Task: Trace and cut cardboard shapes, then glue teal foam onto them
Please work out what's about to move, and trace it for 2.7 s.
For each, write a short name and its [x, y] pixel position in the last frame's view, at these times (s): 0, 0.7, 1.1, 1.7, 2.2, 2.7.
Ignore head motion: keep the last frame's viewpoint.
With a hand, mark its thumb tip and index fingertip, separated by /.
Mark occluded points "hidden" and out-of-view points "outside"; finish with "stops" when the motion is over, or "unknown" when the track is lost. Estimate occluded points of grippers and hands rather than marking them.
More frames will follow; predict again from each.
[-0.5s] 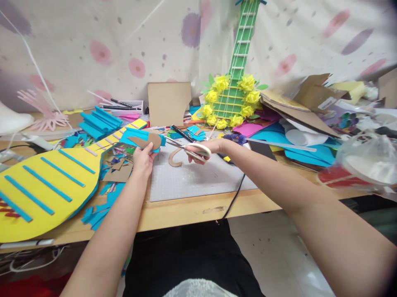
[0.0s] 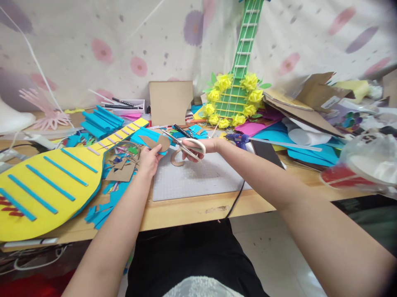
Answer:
teal foam sheet with curved cardboard shape: [151, 139] [153, 140] [154, 140] [163, 142] [165, 143] [169, 144]
left hand: [163, 145]/[160, 141] [165, 146]/[161, 143] [165, 146]/[161, 143] [171, 149]/[168, 145] [173, 151]/[170, 146] [173, 153]/[171, 148]
right hand: [181, 139]/[183, 160] [183, 145]/[190, 159] [184, 149]/[193, 159] [181, 143]/[188, 159] [180, 142]/[188, 157] [175, 139]/[187, 155]

